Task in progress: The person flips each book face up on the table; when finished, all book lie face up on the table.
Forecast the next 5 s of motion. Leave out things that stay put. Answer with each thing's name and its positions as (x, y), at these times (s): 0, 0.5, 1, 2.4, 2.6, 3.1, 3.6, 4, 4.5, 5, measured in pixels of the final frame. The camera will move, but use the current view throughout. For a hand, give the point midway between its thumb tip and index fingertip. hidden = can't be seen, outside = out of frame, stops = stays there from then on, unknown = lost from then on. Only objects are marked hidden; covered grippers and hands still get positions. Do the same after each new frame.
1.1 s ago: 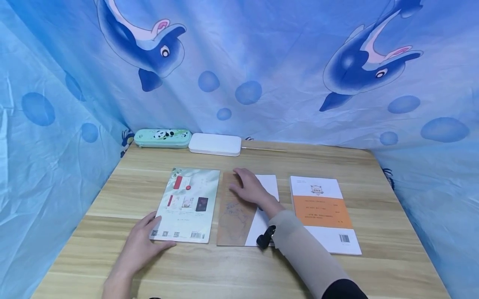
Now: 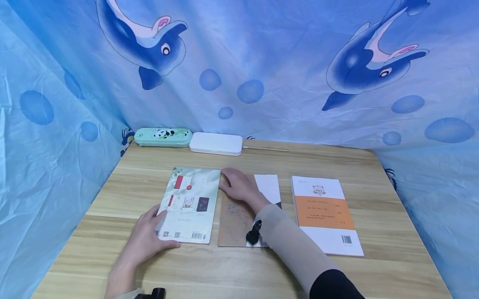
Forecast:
white magazine with dark cover picture: (190, 204) (189, 204) (189, 205) (185, 191) (187, 190) (193, 190) (202, 205) (203, 211) stops
left hand: (168, 228) (168, 227) (167, 231) (159, 219) (162, 219) (164, 221) (159, 221) (153, 218) (152, 216) (160, 215)
right hand: (214, 179) (213, 175) (211, 176) (217, 155) (219, 152) (221, 149) (219, 161) (216, 175) (229, 185) (235, 193)

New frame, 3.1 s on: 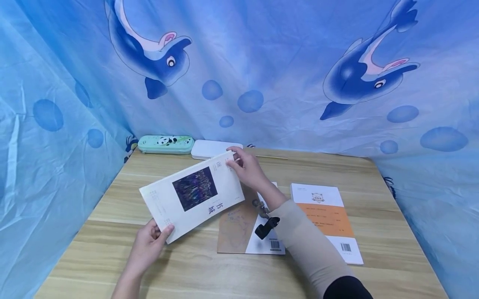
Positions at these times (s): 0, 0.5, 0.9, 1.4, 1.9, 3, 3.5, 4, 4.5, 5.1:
white magazine with dark cover picture: (195, 194) (203, 209) (204, 216) (202, 217) (203, 217) (191, 211) (188, 211) (179, 213) stops
left hand: (166, 225) (160, 225) (154, 222) (154, 220) (162, 219) (159, 237) (154, 239) (147, 243) (148, 232) (176, 218)
right hand: (222, 155) (220, 167) (216, 181) (230, 191) (235, 198) (218, 191) (215, 190) (203, 190) (211, 187) (231, 182)

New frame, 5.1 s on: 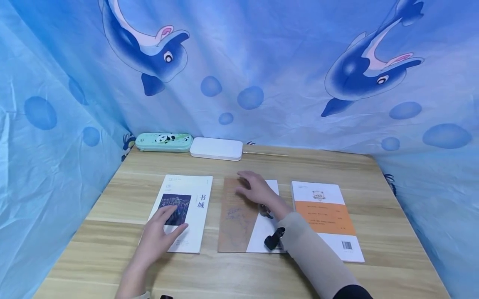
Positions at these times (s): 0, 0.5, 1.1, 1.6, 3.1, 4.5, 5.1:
brown and white Da Vinci book: (251, 214) (251, 214) (251, 214) (251, 214) (254, 216) (258, 189) (257, 189)
left hand: (176, 218) (189, 218) (202, 219) (214, 220) (231, 234) (216, 214) (219, 218)
right hand: (231, 181) (244, 180) (261, 182) (269, 185) (276, 184) (296, 166) (297, 161)

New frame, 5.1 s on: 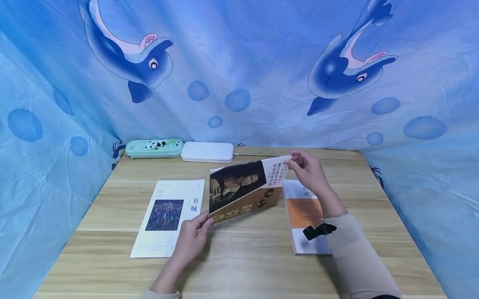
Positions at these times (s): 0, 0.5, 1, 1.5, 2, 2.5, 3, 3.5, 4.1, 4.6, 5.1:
brown and white Da Vinci book: (248, 189) (244, 193) (237, 200) (235, 214) (235, 215) (235, 215) (235, 214) (236, 213) (242, 211) (244, 213) (244, 214)
left hand: (210, 219) (210, 225) (199, 218) (192, 214) (192, 207) (194, 197) (199, 201) (201, 212) (212, 227) (216, 238) (216, 237)
right hand: (284, 159) (276, 157) (258, 166) (245, 181) (262, 186) (267, 208) (267, 208) (263, 198) (260, 193) stops

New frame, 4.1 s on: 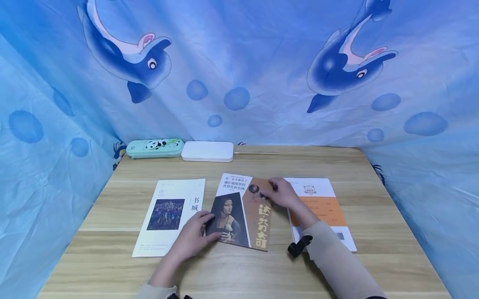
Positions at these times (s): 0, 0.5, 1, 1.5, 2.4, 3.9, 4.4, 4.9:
left hand: (212, 226) (216, 237) (216, 236) (223, 225) (267, 233) (296, 240) (298, 242) (297, 245)
right hand: (260, 191) (258, 188) (259, 188) (268, 183) (303, 183) (332, 181) (325, 184) (327, 187)

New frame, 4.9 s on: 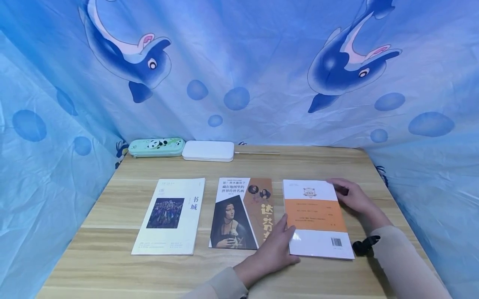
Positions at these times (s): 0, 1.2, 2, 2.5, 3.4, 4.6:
orange and white illustrated book: (316, 217) (318, 201) (313, 192) (307, 204) (300, 211) (306, 216)
left hand: (295, 246) (284, 225) (278, 215) (278, 230) (264, 213) (275, 220)
right hand: (327, 188) (345, 178) (344, 168) (328, 170) (324, 197) (334, 198)

